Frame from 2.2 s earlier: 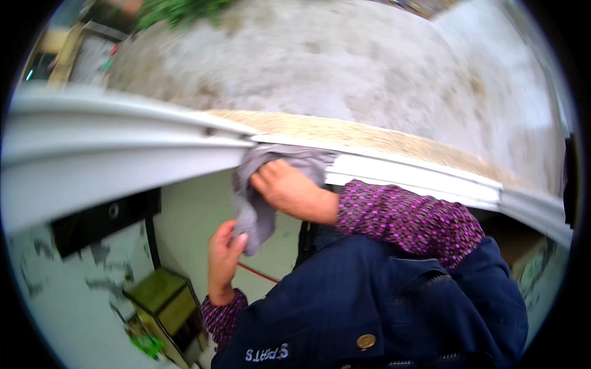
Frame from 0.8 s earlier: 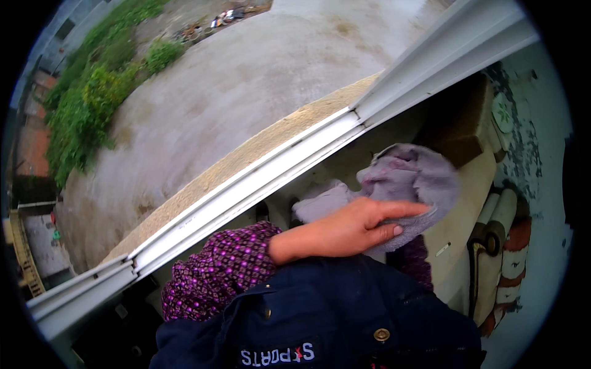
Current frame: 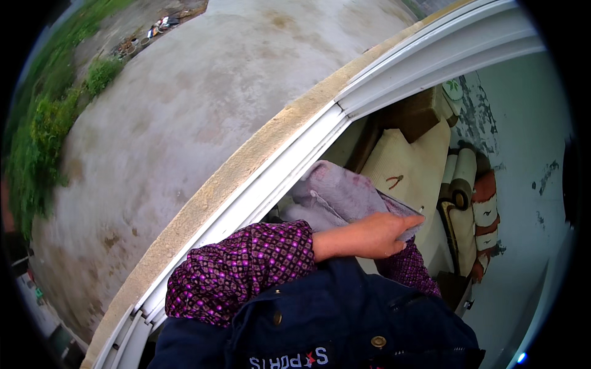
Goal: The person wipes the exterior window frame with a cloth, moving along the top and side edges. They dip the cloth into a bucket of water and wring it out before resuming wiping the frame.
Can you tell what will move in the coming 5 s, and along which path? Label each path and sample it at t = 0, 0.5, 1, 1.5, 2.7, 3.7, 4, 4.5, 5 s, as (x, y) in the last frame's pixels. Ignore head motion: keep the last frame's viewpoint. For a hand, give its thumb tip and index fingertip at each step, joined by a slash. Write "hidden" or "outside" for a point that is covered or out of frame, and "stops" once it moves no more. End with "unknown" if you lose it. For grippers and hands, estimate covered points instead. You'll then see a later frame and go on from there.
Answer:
grey-purple cloth: (340, 196) (350, 164) (347, 164) (339, 184) (316, 211) (304, 222) (210, 306) (222, 282) (223, 291)
left hand: (397, 245)/(418, 215) (378, 213)/(380, 181) (380, 201)/(382, 170) (393, 221)/(395, 181) (386, 261)/(397, 226) (359, 278)/(360, 242) (284, 333)/(266, 295) (241, 315)/(232, 297) (191, 343)/(186, 343)
right hand: (338, 163)/(330, 143) (370, 140)/(358, 128) (365, 133)/(354, 124) (339, 149)/(333, 137) (300, 191)/(294, 178) (270, 213)/(258, 209) (197, 300)/(187, 304) (218, 289)/(200, 278) (202, 295)/(193, 288)

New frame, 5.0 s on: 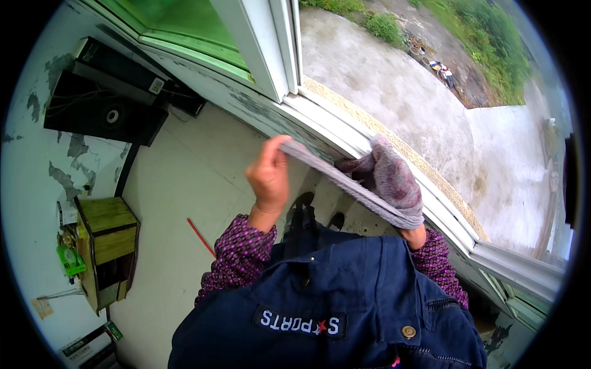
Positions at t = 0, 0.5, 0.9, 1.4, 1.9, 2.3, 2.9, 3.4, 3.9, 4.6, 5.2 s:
grey-purple cloth: (386, 183) (336, 171) (362, 181) (342, 174) (331, 149) (329, 151) (328, 149) (330, 147) (339, 144) (329, 164) (309, 180)
left hand: (287, 147)/(282, 140) (260, 157)/(274, 136) (319, 173)/(321, 161) (277, 164)/(278, 149) (296, 111)/(282, 107) (289, 115)/(273, 112) (295, 112)/(281, 108) (306, 117)/(290, 113) (323, 124)/(310, 116) (315, 157)/(323, 131) (299, 174)/(314, 152)
right hand: (375, 162)/(368, 154) (344, 171)/(340, 156) (379, 182)/(373, 155) (376, 168)/(364, 156) (364, 151)/(344, 141) (361, 142)/(341, 137) (363, 156)/(342, 144) (361, 162)/(343, 149) (360, 165)/(343, 148) (369, 127)/(363, 122) (345, 126)/(346, 123)

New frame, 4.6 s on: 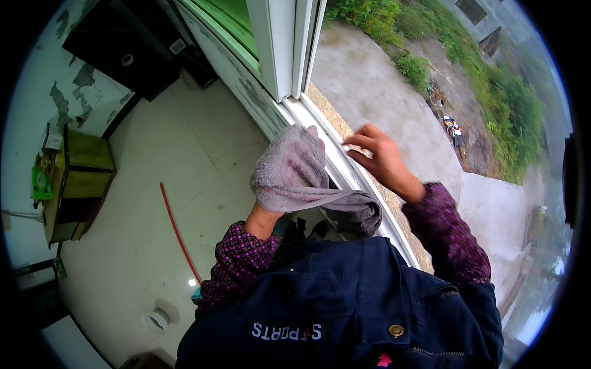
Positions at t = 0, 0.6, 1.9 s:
grey-purple cloth: (300, 175) (277, 184) (266, 175)
left hand: (289, 164)/(307, 142) (269, 174)/(290, 159) (274, 168)/(280, 151)
right hand: (354, 153)/(349, 147) (332, 145)/(335, 143) (350, 116)/(347, 115)

